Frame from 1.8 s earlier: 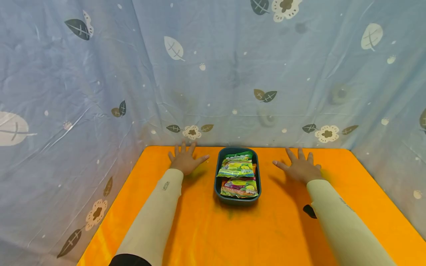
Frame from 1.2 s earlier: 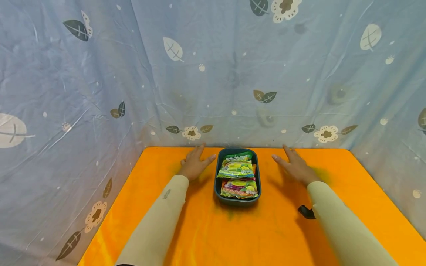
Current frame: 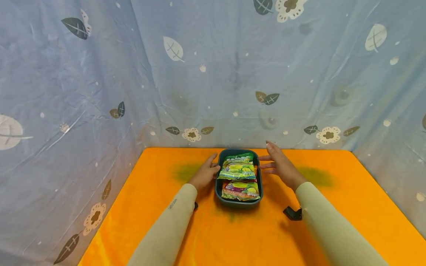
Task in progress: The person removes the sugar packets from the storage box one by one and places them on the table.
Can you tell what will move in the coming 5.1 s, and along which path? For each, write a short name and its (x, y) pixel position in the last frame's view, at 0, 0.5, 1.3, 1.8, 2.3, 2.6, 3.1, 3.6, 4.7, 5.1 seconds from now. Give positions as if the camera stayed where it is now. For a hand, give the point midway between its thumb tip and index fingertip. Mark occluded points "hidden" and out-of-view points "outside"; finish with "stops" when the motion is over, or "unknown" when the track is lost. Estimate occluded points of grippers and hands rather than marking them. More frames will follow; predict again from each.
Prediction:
green Fox's candy packet: (238, 168) (238, 168) (236, 167) (236, 168) (237, 165) (239, 163) (242, 156) (254, 152) (281, 155) (281, 163)
right hand: (269, 144) (259, 145) (242, 154) (240, 160) (241, 160) (243, 158) (248, 152) (261, 148) (288, 151) (287, 159)

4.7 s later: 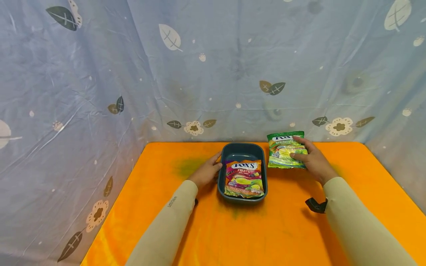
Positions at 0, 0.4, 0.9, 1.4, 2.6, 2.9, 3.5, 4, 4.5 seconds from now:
green Fox's candy packet: (287, 150) (286, 158) (288, 160) stops
right hand: (294, 145) (293, 153) (297, 155) (307, 156) (314, 139) (305, 136) (278, 142) (260, 152) (249, 158)

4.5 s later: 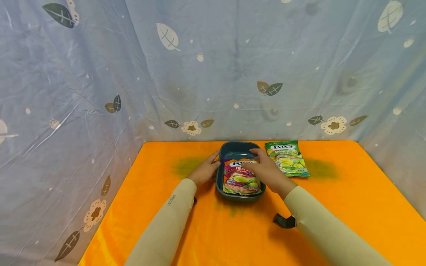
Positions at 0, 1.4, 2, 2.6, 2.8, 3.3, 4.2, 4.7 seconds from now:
orange and red Fox's Fruits candy packet: (241, 177) (239, 175) (239, 174) (239, 171) (238, 170) (239, 168) (244, 163) (257, 160)
right hand: (247, 156) (243, 162) (237, 166) (237, 166) (238, 165) (240, 162) (247, 155) (261, 153)

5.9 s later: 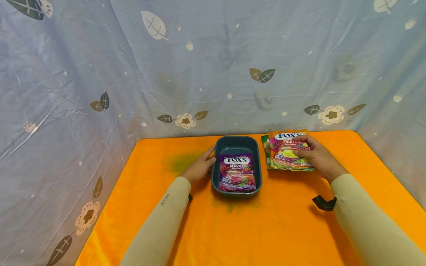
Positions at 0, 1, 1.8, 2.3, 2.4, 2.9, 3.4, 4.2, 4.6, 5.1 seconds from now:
orange and red Fox's Fruits candy packet: (292, 151) (314, 152) (322, 153) stops
right hand: (296, 143) (321, 145) (329, 145) (328, 145) (331, 145) (345, 141) (342, 137) (315, 127) (298, 125) (275, 131)

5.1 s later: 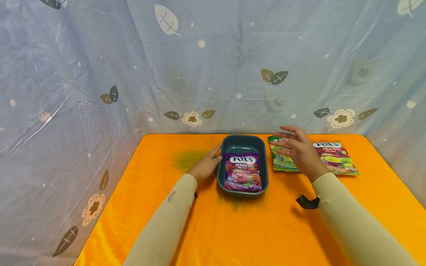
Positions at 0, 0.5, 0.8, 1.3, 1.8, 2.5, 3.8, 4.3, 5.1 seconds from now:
purple Fox's Berries candy packet: (242, 173) (242, 173) (242, 173) (242, 173) (240, 173) (241, 174) (238, 170) (239, 165) (241, 159)
right hand: (284, 132) (266, 142) (258, 145) (248, 149) (245, 155) (241, 160) (233, 167) (237, 165) (242, 159)

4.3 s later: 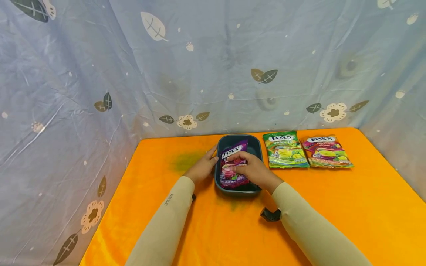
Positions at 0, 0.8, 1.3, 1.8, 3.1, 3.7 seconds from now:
purple Fox's Berries candy packet: (234, 164) (235, 158) (244, 156) (261, 158) (305, 175) (297, 189)
right hand: (231, 164) (236, 157) (247, 153) (265, 153) (311, 169) (302, 182)

